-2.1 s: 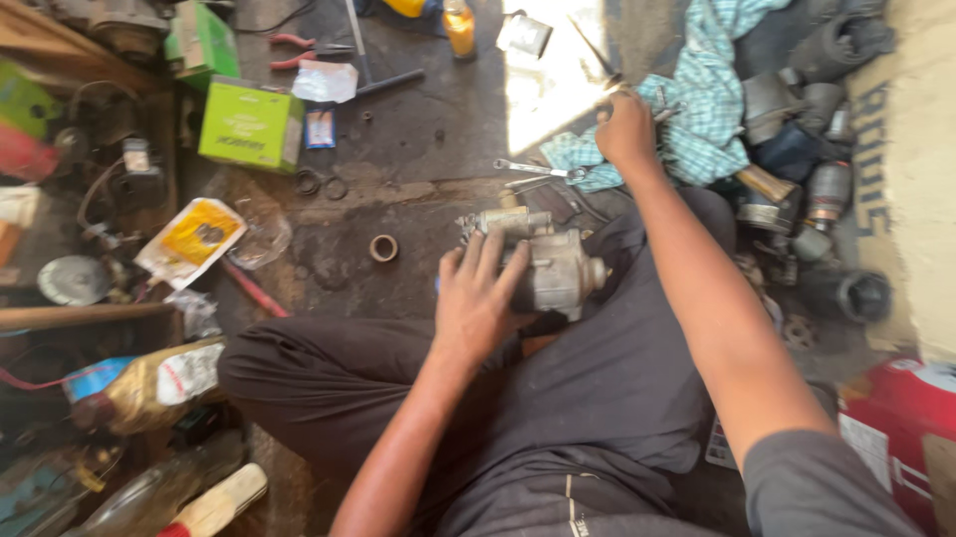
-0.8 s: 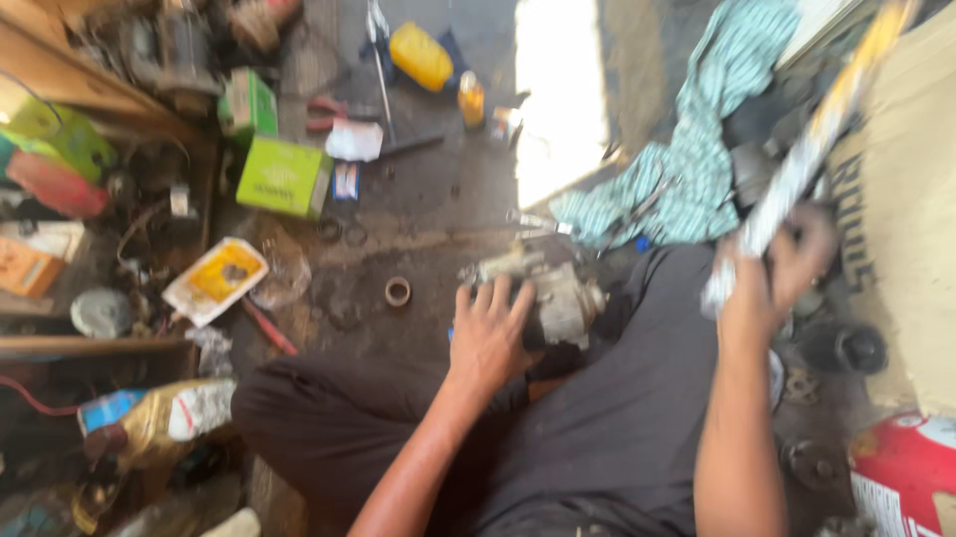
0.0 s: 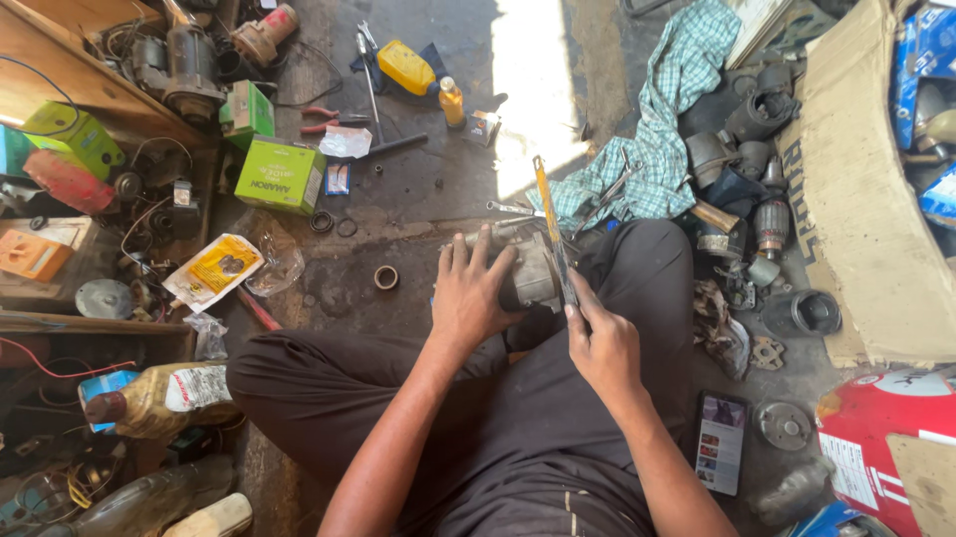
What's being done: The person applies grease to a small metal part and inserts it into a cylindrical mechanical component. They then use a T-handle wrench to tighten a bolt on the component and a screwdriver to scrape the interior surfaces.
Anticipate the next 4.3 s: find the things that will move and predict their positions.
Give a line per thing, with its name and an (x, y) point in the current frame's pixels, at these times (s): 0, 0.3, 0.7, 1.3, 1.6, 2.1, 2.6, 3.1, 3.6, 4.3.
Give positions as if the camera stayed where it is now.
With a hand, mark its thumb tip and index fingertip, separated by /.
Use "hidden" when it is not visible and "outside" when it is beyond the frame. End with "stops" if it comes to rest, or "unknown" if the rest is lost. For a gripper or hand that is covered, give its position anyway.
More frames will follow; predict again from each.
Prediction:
grey metal starter motor: (526, 272) (525, 267) (529, 265) (528, 260) (528, 252) (529, 254) (527, 260) stops
worn yellow hacksaw blade: (559, 254) (565, 262) (560, 261) (561, 246) (568, 261) (566, 258) (557, 243) (563, 256) (565, 282) (566, 281)
right hand: (572, 306)/(573, 268) (580, 319)/(582, 284) (576, 318)/(576, 281) (571, 299)/(573, 260) (580, 294)/(576, 253) (585, 284)/(575, 239) (575, 292)/(572, 254) (568, 312)/(574, 279) (567, 309)/(574, 275) (572, 300)/(577, 265)

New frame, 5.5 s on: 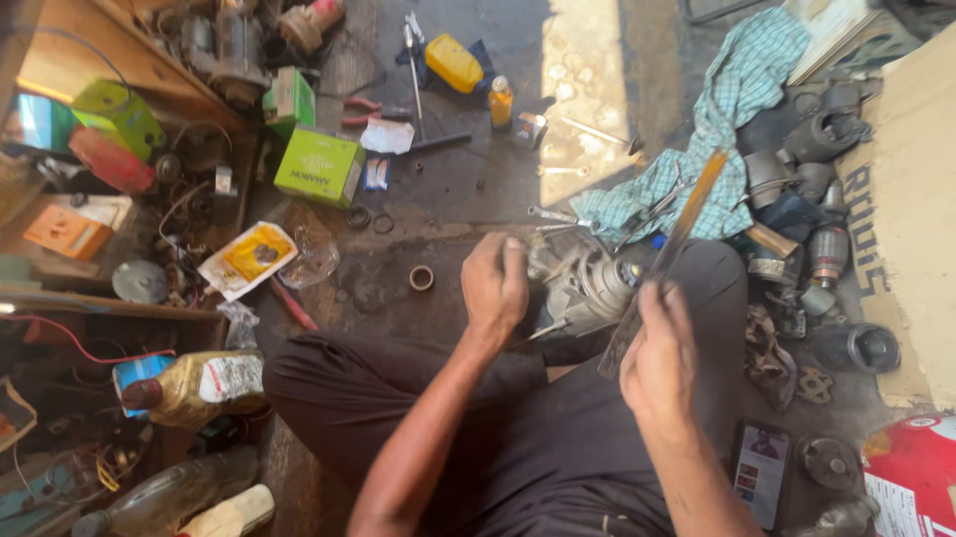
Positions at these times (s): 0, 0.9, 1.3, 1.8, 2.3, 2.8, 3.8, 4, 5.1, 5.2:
grey metal starter motor: (580, 286) (526, 264) (533, 261) (537, 256) (543, 256) (543, 249) (546, 252) (548, 257) (546, 258) (547, 265)
worn yellow hacksaw blade: (663, 261) (595, 190) (718, 214) (552, 327) (524, 317) (513, 288) (499, 288) (502, 314) (503, 298) (507, 312)
left hand: (513, 242)/(518, 248) (466, 266)/(485, 258) (524, 299)/(510, 237) (535, 305)/(510, 235) (538, 302)/(514, 235) (536, 294)/(508, 240) (534, 294)/(509, 247) (532, 296)/(505, 241) (539, 306)/(509, 252) (538, 304)/(509, 252)
right hand: (655, 291)/(645, 281) (569, 248)/(554, 231) (655, 280)/(655, 277) (572, 384)/(560, 330) (535, 354)/(514, 298) (540, 343)/(523, 292) (517, 341)/(506, 287) (511, 351)/(492, 295) (526, 349)/(515, 297) (523, 349)/(513, 293)

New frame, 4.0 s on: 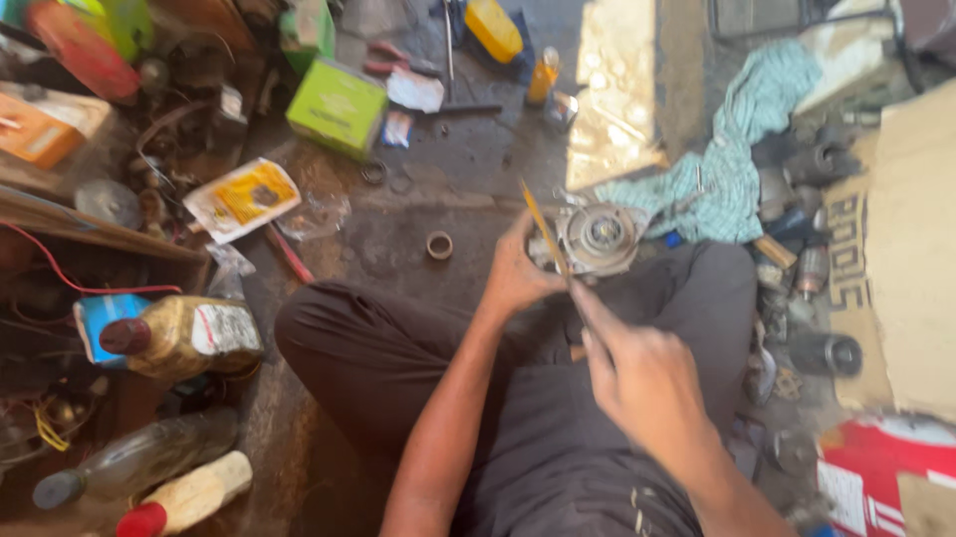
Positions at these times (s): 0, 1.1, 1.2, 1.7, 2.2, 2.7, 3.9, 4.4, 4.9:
grey metal starter motor: (597, 239) (593, 240) (594, 247) (592, 240) (594, 246) (592, 248) (589, 251) (582, 252) (588, 246)
worn yellow hacksaw blade: (574, 286) (569, 272) (572, 286) (563, 267) (567, 279) (565, 278) (631, 253) (621, 220) (640, 250)
left hand: (576, 276)/(553, 218) (582, 286)/(553, 230) (581, 284)/(554, 230) (578, 281)/(554, 233) (578, 278)/(552, 232) (578, 281)/(554, 231) (610, 284)/(583, 205) (604, 287)/(573, 210) (612, 281)/(582, 201)
right hand: (578, 324)/(567, 267) (588, 324)/(584, 271) (585, 324)/(580, 268) (581, 319)/(580, 266) (575, 318)/(574, 260) (576, 318)/(574, 260) (640, 286)/(644, 235) (635, 272)/(634, 225) (650, 276)/(638, 226)

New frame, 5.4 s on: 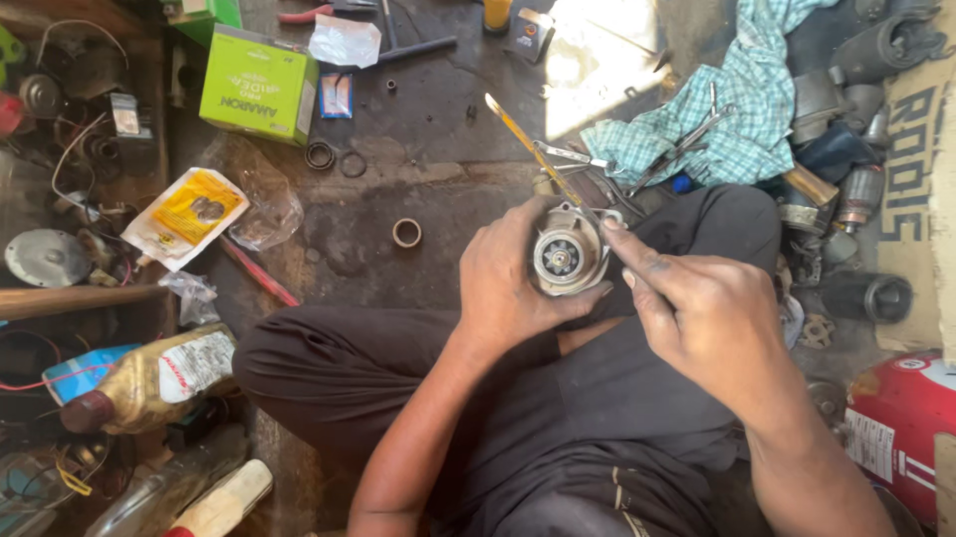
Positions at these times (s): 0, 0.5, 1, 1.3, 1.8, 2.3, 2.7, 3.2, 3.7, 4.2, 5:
worn yellow hacksaw blade: (605, 231) (650, 253) (646, 244) (648, 237) (642, 220) (660, 261) (640, 259) (646, 268) (631, 229) (628, 263) (839, 282)
left hand: (603, 294)/(553, 204) (607, 286)/(536, 195) (603, 284)/(476, 175) (606, 285)/(474, 175) (611, 286)/(478, 183) (608, 281)/(472, 178) (611, 283)/(480, 174) (608, 284)/(489, 165) (607, 287)/(495, 169) (608, 284)/(495, 166) (589, 283)/(501, 227)
right hand: (650, 295)/(623, 240) (677, 283)/(639, 235) (687, 281)/(637, 238) (705, 273)/(657, 243) (680, 263)/(631, 236) (687, 309)/(645, 246) (659, 308)/(640, 248) (661, 326)/(639, 261) (657, 315)/(644, 252) (642, 317)/(629, 255) (817, 266)/(874, 211)

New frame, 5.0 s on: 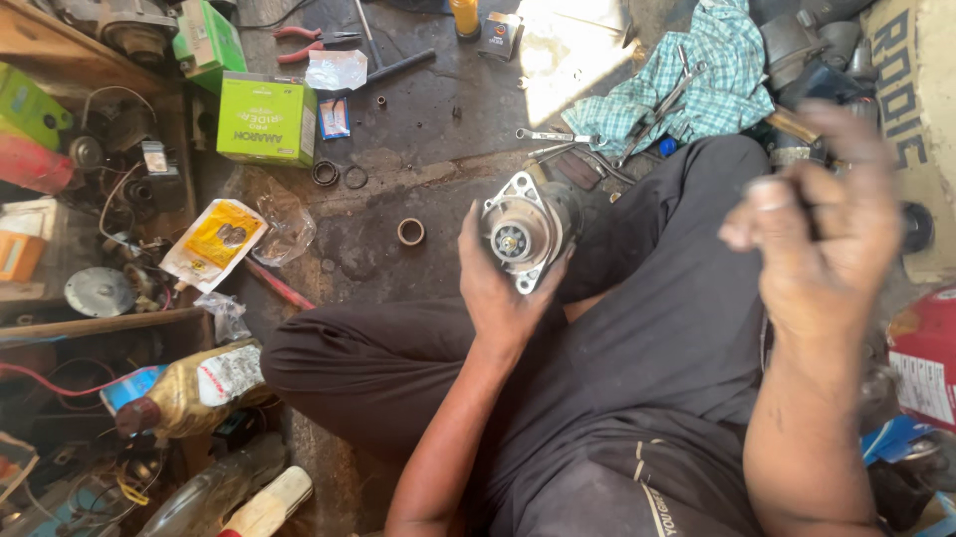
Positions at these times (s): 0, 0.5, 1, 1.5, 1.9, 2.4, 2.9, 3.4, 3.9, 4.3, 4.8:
grey metal starter motor: (526, 231) (551, 243) (557, 190) (598, 191) (542, 223) (549, 236) (551, 239) (548, 240) (549, 238) (554, 239) (557, 237)
worn yellow hacksaw blade: (784, 209) (696, 307) (712, 278) (747, 285) (788, 313) (782, 303) (770, 288) (765, 259) (763, 240) (762, 225) (759, 201)
left hand: (564, 252)/(472, 207) (582, 275)/(509, 208) (591, 223)/(523, 145) (633, 251)/(576, 147) (592, 242)/(498, 194) (617, 262)/(508, 227) (616, 269)/(515, 235) (615, 272)/(512, 234) (617, 272)/(516, 234) (613, 274)/(513, 234) (614, 274)/(511, 226)
right hand: (761, 197)/(805, 136) (668, 288)/(673, 245) (683, 255)/(684, 220) (673, 240)/(684, 190) (662, 244)/(659, 200) (635, 257)/(627, 221) (628, 257)/(613, 219) (624, 244)/(603, 205) (624, 237)/(598, 201) (624, 223)/(598, 198) (620, 219)/(603, 206)

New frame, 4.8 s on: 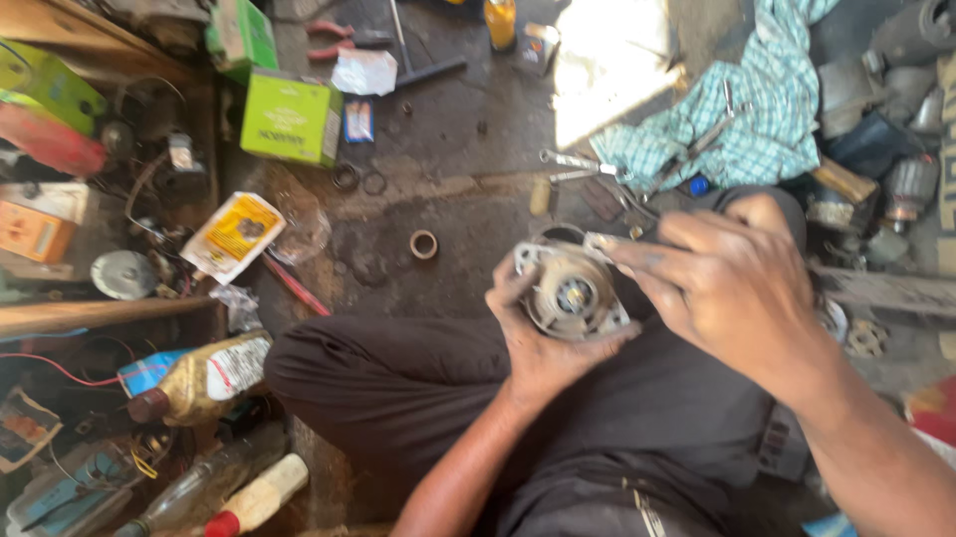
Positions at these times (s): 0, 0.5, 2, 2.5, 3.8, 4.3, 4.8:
worn yellow hacksaw blade: (799, 283) (816, 270) (772, 377) (759, 404) (803, 390) (807, 394) (797, 361)
left hand: (628, 332)/(522, 273) (628, 336)/(528, 274) (625, 323)/(529, 260) (622, 319)/(526, 251) (630, 320)/(530, 251) (627, 323)/(524, 250) (618, 337)/(533, 252)
right hand: (641, 277)/(623, 261) (627, 271)/(611, 259) (642, 306)/(627, 261) (633, 311)/(626, 260) (637, 297)/(618, 255) (635, 296)/(616, 253) (635, 286)/(617, 242)

